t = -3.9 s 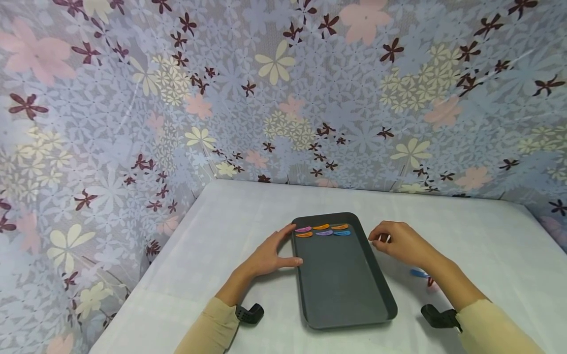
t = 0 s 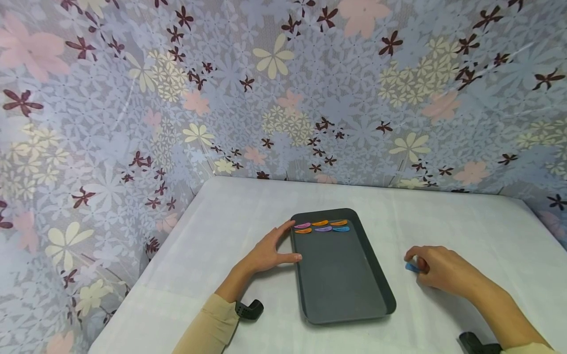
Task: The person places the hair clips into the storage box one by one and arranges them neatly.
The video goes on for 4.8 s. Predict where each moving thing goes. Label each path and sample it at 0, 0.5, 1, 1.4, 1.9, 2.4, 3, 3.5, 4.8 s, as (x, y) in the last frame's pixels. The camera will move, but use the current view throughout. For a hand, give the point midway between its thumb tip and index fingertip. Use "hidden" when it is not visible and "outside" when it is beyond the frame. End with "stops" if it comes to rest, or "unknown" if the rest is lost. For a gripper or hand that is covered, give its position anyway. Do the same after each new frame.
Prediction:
blue hair clip: (412, 267) (412, 267) (410, 266) (411, 265) (410, 264) (407, 263) (404, 260) (403, 258) (382, 241)
right hand: (417, 269) (417, 268) (413, 267) (411, 267) (410, 265) (409, 264) (406, 260) (404, 257) (385, 240)

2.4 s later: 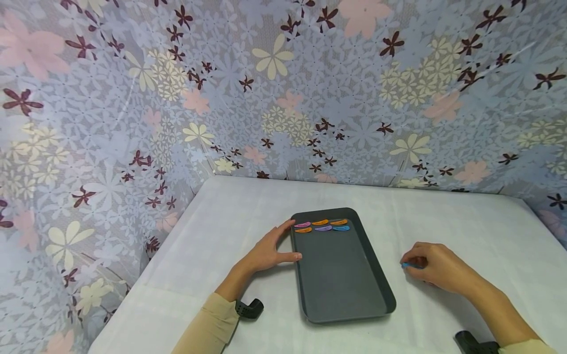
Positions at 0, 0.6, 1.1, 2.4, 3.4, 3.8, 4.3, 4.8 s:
blue hair clip: (407, 265) (403, 262) (403, 259) (381, 242) (361, 233) (350, 230) (338, 229) (329, 231)
right hand: (408, 265) (406, 262) (404, 258) (384, 242) (365, 233) (357, 230) (346, 228) (335, 231)

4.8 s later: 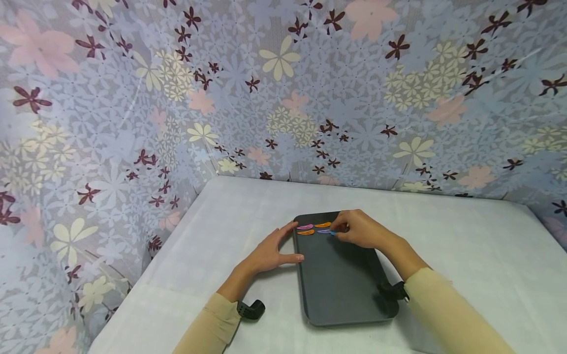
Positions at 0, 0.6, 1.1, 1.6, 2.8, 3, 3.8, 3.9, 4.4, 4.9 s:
blue hair clip: (332, 233) (322, 237) (321, 241) (320, 240) (321, 244) (319, 244) (312, 243) (310, 242) (306, 239) (304, 238)
right hand: (339, 233) (328, 236) (327, 241) (326, 240) (324, 241) (324, 241) (322, 242) (320, 242) (315, 237) (315, 236)

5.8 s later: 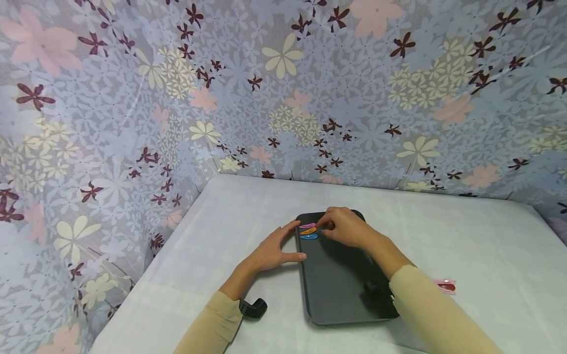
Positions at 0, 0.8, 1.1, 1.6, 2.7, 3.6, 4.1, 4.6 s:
light pink hair clip: (448, 291) (448, 291) (448, 291) (448, 291) (448, 291) (435, 285) (434, 279) (437, 283)
right hand: (326, 229) (352, 228) (369, 226) (388, 234) (414, 258) (430, 272) (429, 270) (436, 272)

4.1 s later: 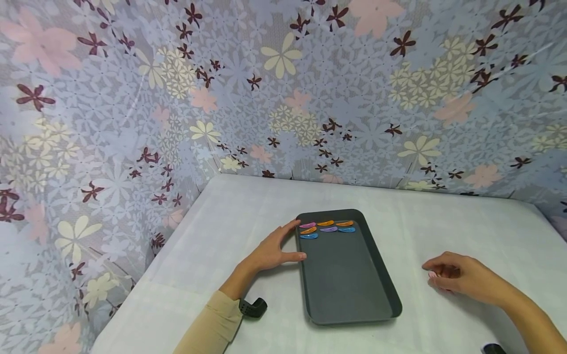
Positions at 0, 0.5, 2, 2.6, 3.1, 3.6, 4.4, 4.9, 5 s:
light pink hair clip: (433, 279) (436, 284) (433, 284) (431, 284) (431, 281) (420, 272) (397, 249) (390, 248) (389, 247)
red hair clip: hidden (445, 286) (454, 299) stops
right hand: (430, 270) (436, 273) (435, 280) (435, 283) (436, 283) (426, 271) (402, 250) (393, 247) (392, 246)

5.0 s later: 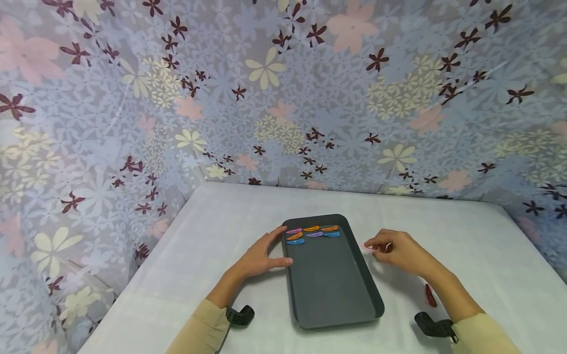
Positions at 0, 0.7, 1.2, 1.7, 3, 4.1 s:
light pink hair clip: (369, 249) (349, 241) (341, 238) (334, 233) (314, 236) (313, 241)
right hand: (374, 248) (358, 242) (350, 238) (343, 234) (325, 236) (324, 240)

